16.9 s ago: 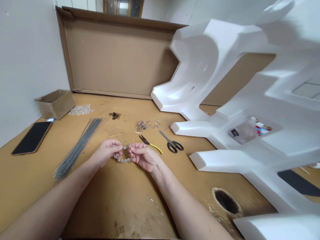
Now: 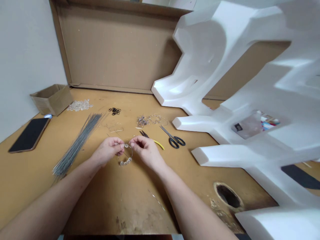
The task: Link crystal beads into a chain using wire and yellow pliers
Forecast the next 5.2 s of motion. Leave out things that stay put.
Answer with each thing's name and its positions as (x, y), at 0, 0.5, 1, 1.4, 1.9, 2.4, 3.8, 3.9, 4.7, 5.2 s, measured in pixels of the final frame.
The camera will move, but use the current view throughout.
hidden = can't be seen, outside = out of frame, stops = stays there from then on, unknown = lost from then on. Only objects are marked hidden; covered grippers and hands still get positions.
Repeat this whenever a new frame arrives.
wire loop with clear crystal beads: (126, 161) (127, 164) (127, 164) (127, 163) (129, 163) (128, 163) (130, 164) stops

